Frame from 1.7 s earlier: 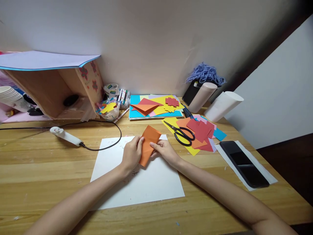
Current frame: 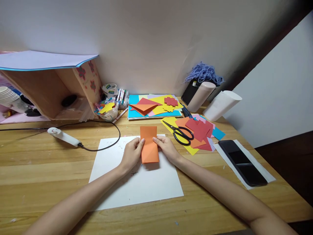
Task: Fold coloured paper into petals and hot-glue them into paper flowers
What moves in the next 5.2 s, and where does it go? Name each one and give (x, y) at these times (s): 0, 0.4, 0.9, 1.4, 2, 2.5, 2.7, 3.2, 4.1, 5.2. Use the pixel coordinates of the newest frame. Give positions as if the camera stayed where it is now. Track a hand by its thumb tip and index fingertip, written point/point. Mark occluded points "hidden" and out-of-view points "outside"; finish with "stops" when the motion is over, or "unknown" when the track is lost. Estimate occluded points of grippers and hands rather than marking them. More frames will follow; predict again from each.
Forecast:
orange paper square: (149, 144) (149, 142) (147, 144) (148, 138) (147, 135) (148, 134) (148, 133) (154, 131) (149, 131) (148, 133)
left hand: (144, 140)/(140, 149) (147, 142)/(147, 147) (148, 142)/(148, 144) (150, 145)/(150, 144) (148, 144)/(148, 142) (147, 143)/(147, 141) (147, 143)/(146, 141) (149, 143)/(147, 139) (147, 143)/(144, 151) (146, 141)/(140, 154)
right hand: (153, 138)/(151, 144) (154, 138)/(152, 144) (151, 142)/(152, 149) (152, 140)/(152, 147) (149, 145)/(149, 150) (149, 150)/(148, 153) (150, 153)/(147, 151) (151, 141)/(150, 147) (161, 130)/(162, 135) (160, 134)/(163, 136)

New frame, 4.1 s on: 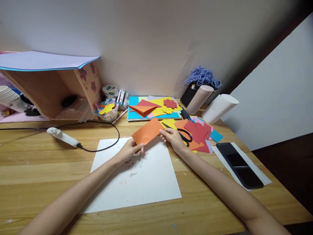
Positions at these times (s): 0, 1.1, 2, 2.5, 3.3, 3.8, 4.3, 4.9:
orange paper square: (148, 133) (147, 134) (145, 136) (148, 134) (150, 134) (143, 137) (142, 143) (147, 146)
left hand: (146, 144)/(143, 152) (145, 142)/(139, 155) (146, 146)/(145, 150) (136, 140)/(134, 142) (135, 134)/(137, 134) (143, 141)/(145, 138) (135, 137)/(139, 136) (136, 146)/(133, 129)
right hand: (160, 131)/(161, 136) (159, 135)/(161, 138) (151, 143)/(150, 144) (152, 140)/(155, 143) (160, 137)/(163, 140) (161, 143)/(159, 147) (152, 143)/(157, 147) (162, 145)/(156, 143)

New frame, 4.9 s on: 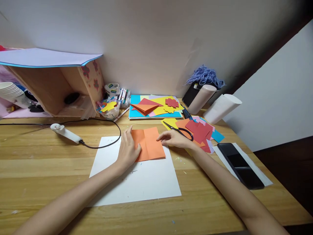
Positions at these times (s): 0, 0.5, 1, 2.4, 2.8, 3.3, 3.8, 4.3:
orange paper square: (148, 144) (149, 141) (145, 137) (146, 147) (147, 147) (147, 147) (147, 147) (149, 140)
left hand: (137, 143)/(134, 127) (143, 140)/(146, 143) (140, 138)/(138, 131) (145, 139)/(144, 145) (145, 139)/(145, 144) (145, 139)/(144, 145) (144, 139)/(143, 146) (142, 137)/(142, 142)
right hand: (163, 143)/(157, 141) (159, 146)/(162, 148) (156, 136)/(162, 140) (154, 137)/(159, 141) (154, 136)/(158, 140) (154, 136)/(159, 141) (155, 135)/(158, 140) (147, 145)/(145, 146)

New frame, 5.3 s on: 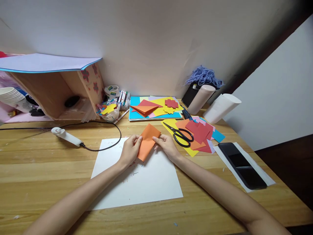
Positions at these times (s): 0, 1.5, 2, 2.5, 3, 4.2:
orange paper square: (148, 142) (146, 147) (147, 141) (148, 141) (148, 137) (150, 131)
left hand: (142, 137)/(143, 143) (144, 139)/(143, 146) (147, 140)/(147, 144) (147, 141)/(148, 147) (151, 143)/(151, 147) (146, 141)/(146, 142)
right hand: (153, 138)/(152, 140) (152, 139)/(149, 139) (151, 142)/(149, 144) (152, 141)/(149, 143) (150, 143)/(149, 146) (148, 147)/(146, 146)

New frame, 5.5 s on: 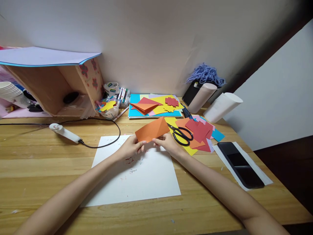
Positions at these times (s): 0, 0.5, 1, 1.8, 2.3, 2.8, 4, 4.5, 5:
orange paper square: (152, 131) (147, 127) (153, 129) (151, 133) (153, 126) (151, 135) (151, 139) stops
left hand: (147, 141)/(143, 149) (143, 137)/(138, 145) (149, 141)/(148, 147) (146, 142)/(140, 151) (138, 133)/(129, 121) (144, 150)/(147, 151) (145, 147)/(140, 151) stops
right hand: (152, 140)/(154, 143) (168, 124)/(166, 126) (149, 144)/(147, 147) (168, 125)/(165, 123) (165, 132)/(165, 133) (166, 142)/(159, 136) (163, 144)/(169, 148) (161, 143)/(167, 145) (162, 142)/(166, 144)

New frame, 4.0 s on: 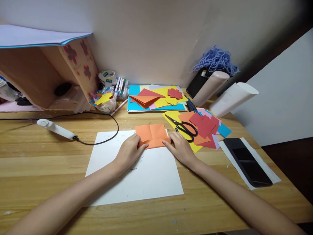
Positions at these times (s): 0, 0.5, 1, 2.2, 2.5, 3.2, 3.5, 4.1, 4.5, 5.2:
left hand: (146, 145)/(139, 148) (145, 144)/(140, 147) (145, 144)/(140, 147) (146, 143)/(137, 147) (146, 144)/(137, 144) (144, 145)/(149, 133) (145, 146)/(145, 130) (145, 151)/(159, 147) (145, 151)/(158, 146) (142, 151)/(157, 145)
right hand: (165, 140)/(171, 145) (163, 139)/(169, 141) (163, 138)/(167, 140) (165, 140)/(171, 143) (166, 140)/(168, 135) (162, 148)/(152, 147) (166, 147)/(155, 147) (168, 145)/(163, 136) (166, 139)/(164, 137) (165, 138)/(163, 137)

